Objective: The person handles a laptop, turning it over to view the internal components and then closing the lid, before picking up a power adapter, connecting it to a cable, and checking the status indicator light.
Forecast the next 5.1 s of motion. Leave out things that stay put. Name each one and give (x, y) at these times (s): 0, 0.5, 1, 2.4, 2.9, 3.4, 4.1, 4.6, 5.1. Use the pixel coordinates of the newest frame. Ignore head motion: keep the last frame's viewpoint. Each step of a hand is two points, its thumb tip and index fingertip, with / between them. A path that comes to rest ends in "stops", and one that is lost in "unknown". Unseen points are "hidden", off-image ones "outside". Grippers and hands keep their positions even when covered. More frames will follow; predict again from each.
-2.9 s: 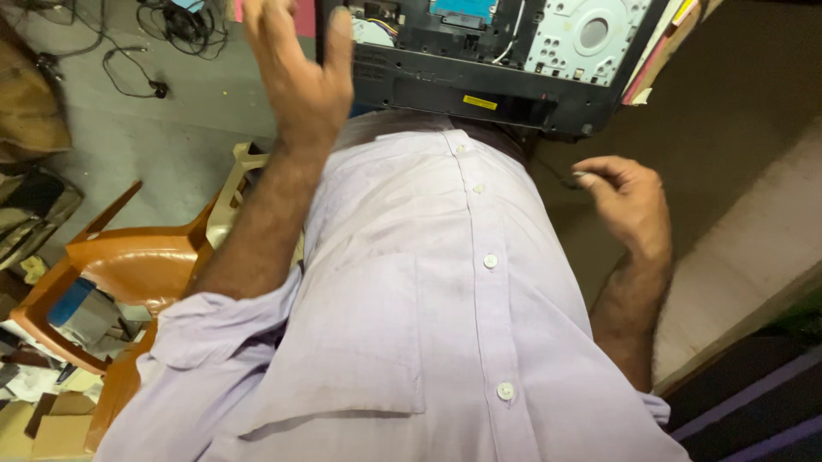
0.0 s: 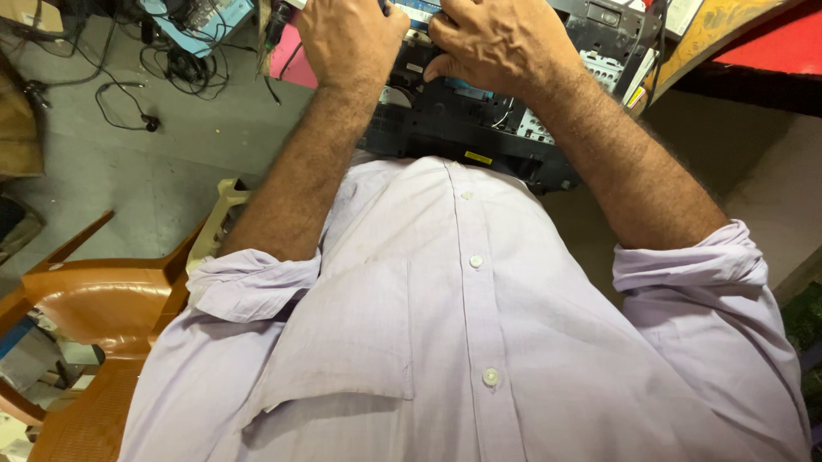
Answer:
short black connector cable: (384, 8) hidden hidden (363, 36) (361, 42) (368, 43) (374, 43) (316, 68) (392, 147)
right hand: (428, 76)/(456, 29) (428, 71)/(458, 35) (440, 68)/(471, 47) (421, 36)/(426, 37) (423, 34)/(424, 31) (427, 28)/(427, 25) (441, 56)/(426, 21) (532, 142)/(538, 121) (530, 214)/(522, 210)

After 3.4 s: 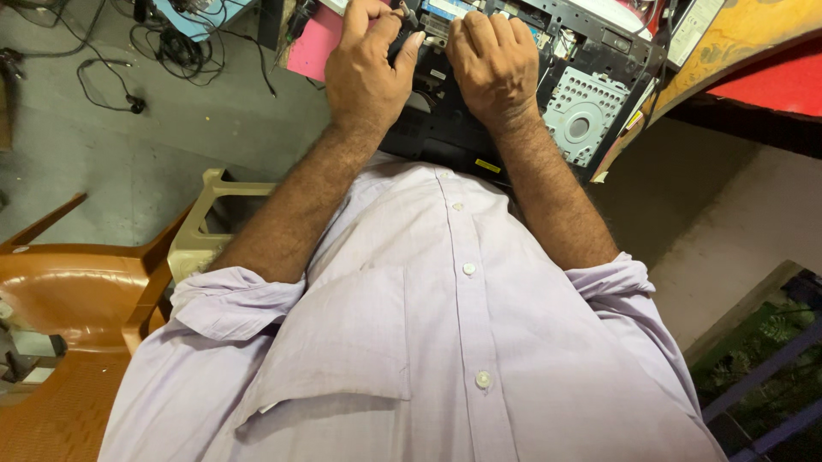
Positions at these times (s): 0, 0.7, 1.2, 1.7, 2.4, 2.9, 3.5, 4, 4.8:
black Lenovo laptop: (529, 90) (529, 90) (529, 90) (529, 90) (529, 90) (529, 90) (526, 106) (559, 125) (540, 121)
short black connector cable: (402, 32) (408, 33) (347, 52) (411, 139) (468, 218) (512, 247) (532, 195) (542, 203) (544, 206)
left hand: (422, 37)/(401, 21) (426, 43)/(410, 17) (365, 62)/(348, 36) (381, 195)/(379, 191) (468, 228)/(469, 219) (436, 219)/(433, 204) (283, 67)/(281, 55) (335, 92)/(347, 79) outside
right hand: (461, 24)/(461, 21) (471, 53)/(461, 17) (550, 146)/(559, 126) (536, 217)/(529, 213) (468, 226)/(465, 214) (540, 240)/(534, 235) (535, 195)/(540, 193) (541, 207)/(548, 199) (540, 204)/(547, 189)

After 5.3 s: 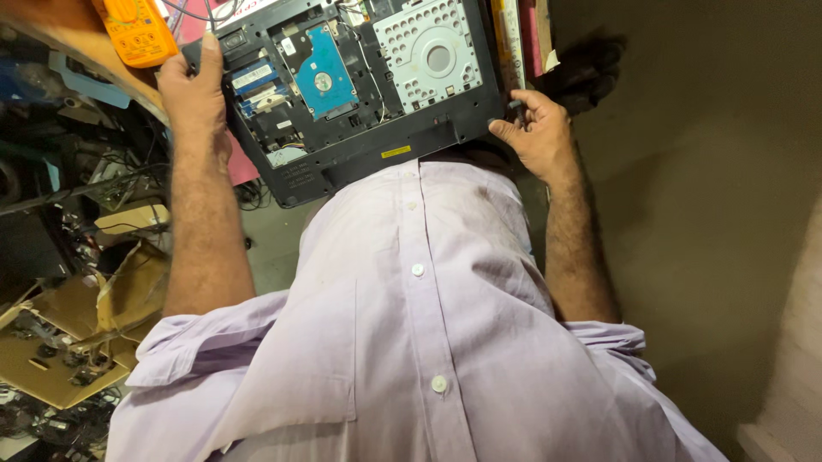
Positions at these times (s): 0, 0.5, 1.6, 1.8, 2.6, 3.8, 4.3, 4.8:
black Lenovo laptop: (353, 87) (348, 87) (271, 181) (296, 212) (280, 234) (161, 300) (181, 249) (270, 184)
short black connector cable: (516, 112) (518, 114) (515, 115) (514, 115) (476, 117) (447, 84) (467, 20) hidden
left hand: (204, 37)/(216, 47) (204, 37)/(213, 44) (29, 198)/(61, 201) (33, 213)/(65, 209) (157, 233)/(174, 223) (115, 278)/(126, 263) (118, 275)/(128, 261) (102, 280)/(121, 261)
right hand: (490, 125)/(506, 95) (494, 118)/(500, 104) (477, 132)/(485, 82) (478, 127)/(494, 73) (420, 173)/(498, 90) (405, 147)/(462, 84) outside outside

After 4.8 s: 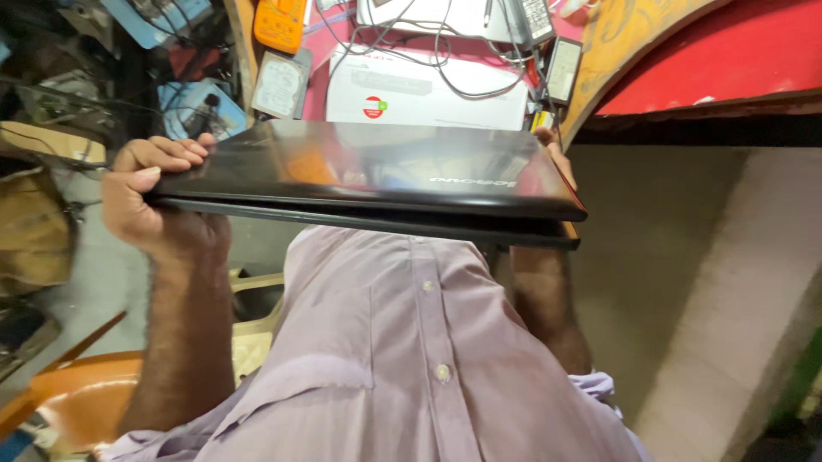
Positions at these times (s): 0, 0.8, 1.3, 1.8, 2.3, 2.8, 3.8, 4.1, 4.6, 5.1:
black Lenovo laptop: (372, 177) (404, 178) (426, 180) (447, 173) (466, 180) (438, 178) (432, 179) (434, 182) (430, 181) (452, 191)
left hand: (139, 177)/(168, 170) (205, 149)/(219, 162) (254, 123)/(265, 149) (345, 107)/(330, 138) (439, 205)/(422, 137) (540, 224)/(552, 198) (537, 220)/(549, 196) (536, 224)/(547, 199) (528, 223)/(538, 196) (514, 217)/(519, 208)
right hand: (559, 139)/(543, 125) (555, 164)/(541, 149) (577, 198)/(561, 180) (574, 190)/(564, 183) (574, 193)/(560, 181) (577, 197)/(563, 186) (596, 211)/(580, 200) (597, 210)/(580, 201) (600, 211)/(581, 203) (582, 205)/(562, 200)

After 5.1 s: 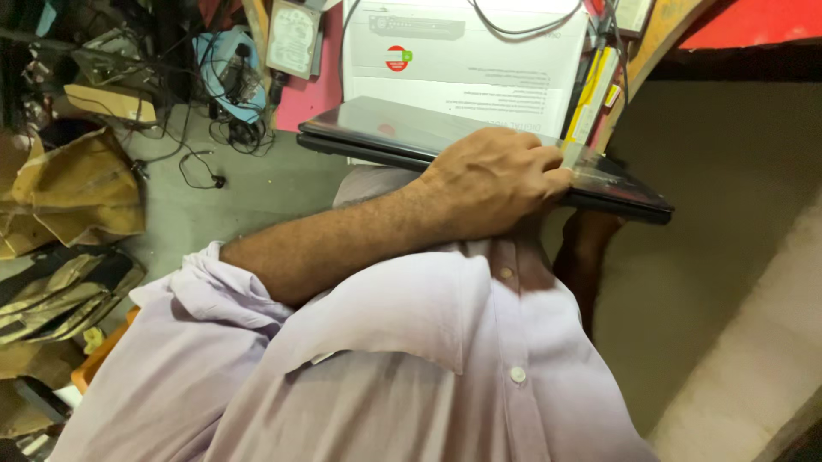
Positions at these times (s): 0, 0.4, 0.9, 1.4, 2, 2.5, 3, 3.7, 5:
black Lenovo laptop: (475, 157) (481, 155) (475, 150) (470, 151) (501, 148) (504, 147) (513, 144) (508, 140) (484, 142)
left hand: (542, 192)/(550, 181) (549, 190)/(554, 183) (553, 181)/(558, 174) (574, 210)/(588, 175) (572, 205)/(583, 174) (576, 210)/(585, 177) (572, 210)/(592, 177) (401, 168)/(374, 94) (365, 160)/(339, 114)
right hand: (619, 178)/(597, 172) (617, 178)/(594, 173) (628, 181)/(602, 177) (638, 182)/(610, 180) (681, 186)/(653, 183) (664, 269)/(699, 201) (588, 239)/(668, 208) (587, 237)/(661, 207) (604, 237)/(663, 204)

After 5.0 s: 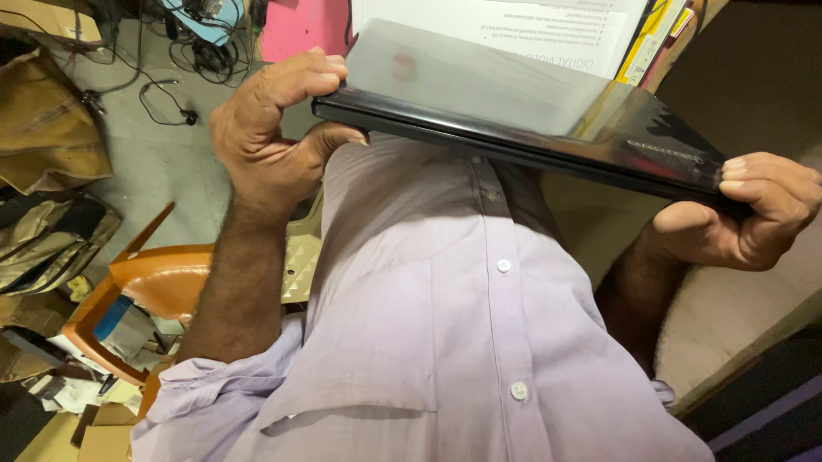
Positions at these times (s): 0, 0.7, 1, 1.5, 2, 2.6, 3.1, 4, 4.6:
black Lenovo laptop: (520, 113) (522, 115) (519, 123) (527, 123) (524, 125) (509, 127) (499, 79) (491, 46) (528, 57)
left hand: (368, 142)/(330, 81) (374, 140)/(332, 79) (375, 133)/(334, 79) (381, 121)/(328, 92) (367, 123)/(335, 91) (356, 131)/(346, 75) (322, 105)/(314, 85) (368, 141)/(370, 135) (401, 168)/(400, 162)
right hand: (659, 229)/(728, 184) (667, 221)/(733, 184) (673, 224)/(744, 181) (682, 220)/(754, 183) (686, 214)/(759, 172) (643, 193)/(693, 155) (670, 156)/(690, 138) (561, 138)/(579, 136) (570, 145)/(644, 86)

